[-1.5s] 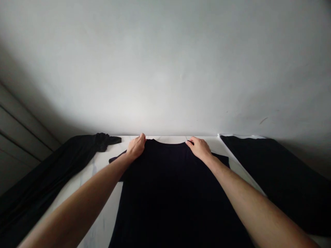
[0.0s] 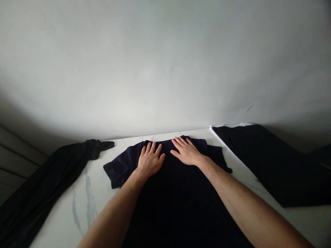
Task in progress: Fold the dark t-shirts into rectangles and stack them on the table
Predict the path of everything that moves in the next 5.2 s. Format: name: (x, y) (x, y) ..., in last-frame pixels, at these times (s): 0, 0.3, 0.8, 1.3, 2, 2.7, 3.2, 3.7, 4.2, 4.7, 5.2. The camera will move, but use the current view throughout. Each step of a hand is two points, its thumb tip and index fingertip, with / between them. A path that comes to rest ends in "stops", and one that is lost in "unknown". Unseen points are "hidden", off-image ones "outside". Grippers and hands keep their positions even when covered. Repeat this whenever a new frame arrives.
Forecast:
dark navy t-shirt: (176, 196) (174, 193) (173, 193) (173, 193) (175, 195) (173, 198) (172, 199) (172, 200) (170, 204) (170, 202) (170, 198)
right hand: (171, 151)/(171, 140) (170, 151)/(171, 140) (170, 151)/(172, 140) (167, 152)/(163, 145) (168, 153)/(167, 143) (167, 154)/(165, 145) stops

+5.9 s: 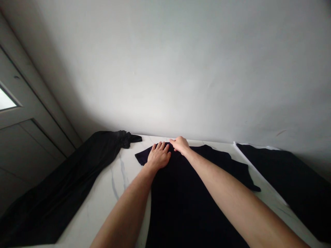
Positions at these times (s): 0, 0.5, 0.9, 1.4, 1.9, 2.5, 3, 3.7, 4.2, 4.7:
dark navy t-shirt: (189, 198) (189, 198) (189, 198) (193, 198) (192, 200) (191, 194) (192, 194) (194, 195) (195, 196) (198, 196)
left hand: (170, 153)/(169, 145) (169, 151)/(166, 144) (172, 153)/(169, 145) (179, 158)/(171, 146) (180, 156)/(172, 144) (233, 161)/(226, 152) (234, 162)/(229, 153) (251, 174)/(237, 159) (251, 173)/(242, 162) (261, 180)/(249, 165)
right hand: (169, 139)/(171, 146) (172, 141)/(174, 140) (172, 141)/(174, 141) (201, 154)/(200, 153) (233, 179)/(228, 180) (238, 160)/(239, 161) (247, 164)/(248, 163) (254, 179)/(258, 181) (264, 192)/(254, 190) (265, 195)/(259, 193)

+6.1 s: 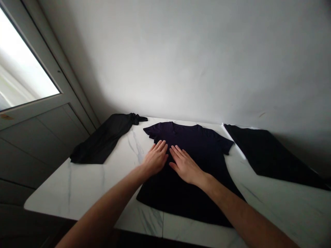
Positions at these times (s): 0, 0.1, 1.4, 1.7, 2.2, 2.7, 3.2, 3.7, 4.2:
left hand: (165, 157)/(166, 148) (168, 153)/(167, 143) (146, 210)/(149, 199) (139, 204)/(149, 201) (149, 196)/(153, 195) (204, 164)/(206, 153) (208, 164)/(206, 153) (209, 166)/(207, 154) (211, 168)/(210, 157)
right hand: (170, 164)/(169, 151) (168, 163)/(169, 150) (263, 234)/(258, 220) (263, 227)/(255, 223) (264, 228)/(254, 220) (203, 161)/(205, 151) (208, 158)/(211, 149) (213, 156)/(217, 148) (221, 169)/(222, 159)

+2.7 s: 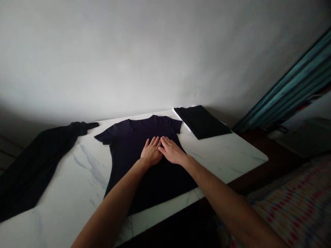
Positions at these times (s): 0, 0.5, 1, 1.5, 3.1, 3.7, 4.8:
left hand: (163, 149)/(163, 139) (165, 149)/(163, 139) (166, 149)/(164, 140) (168, 151)/(167, 141) (200, 190)/(201, 177) (172, 199)/(170, 192) (114, 180)/(115, 166)
right hand: (160, 148)/(161, 138) (163, 144)/(166, 134) (168, 140)/(170, 132) (175, 148)/(176, 139) (167, 146)/(163, 139) (128, 155)/(122, 148) (124, 173)/(117, 163)

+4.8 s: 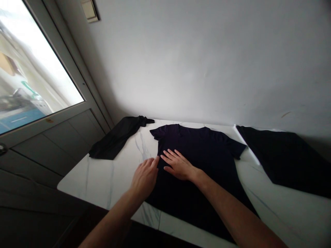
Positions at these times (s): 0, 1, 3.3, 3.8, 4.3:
dark navy t-shirt: (195, 169) (193, 166) (195, 162) (197, 168) (197, 173)
left hand: (157, 169)/(160, 158) (164, 147)/(165, 142) (162, 160)/(160, 154) (150, 184)/(154, 181) (151, 197)/(156, 189)
right hand: (164, 168)/(161, 156) (164, 166)/(162, 153) (172, 145)/(171, 146) (178, 143)/(177, 142) (180, 132)/(182, 132)

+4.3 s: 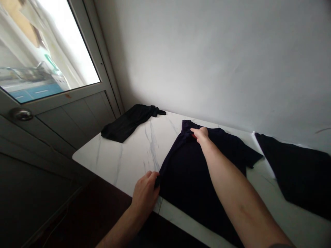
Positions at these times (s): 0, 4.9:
dark navy t-shirt: (203, 172) (207, 165)
right hand: (190, 129)/(193, 129) (185, 121)/(189, 123)

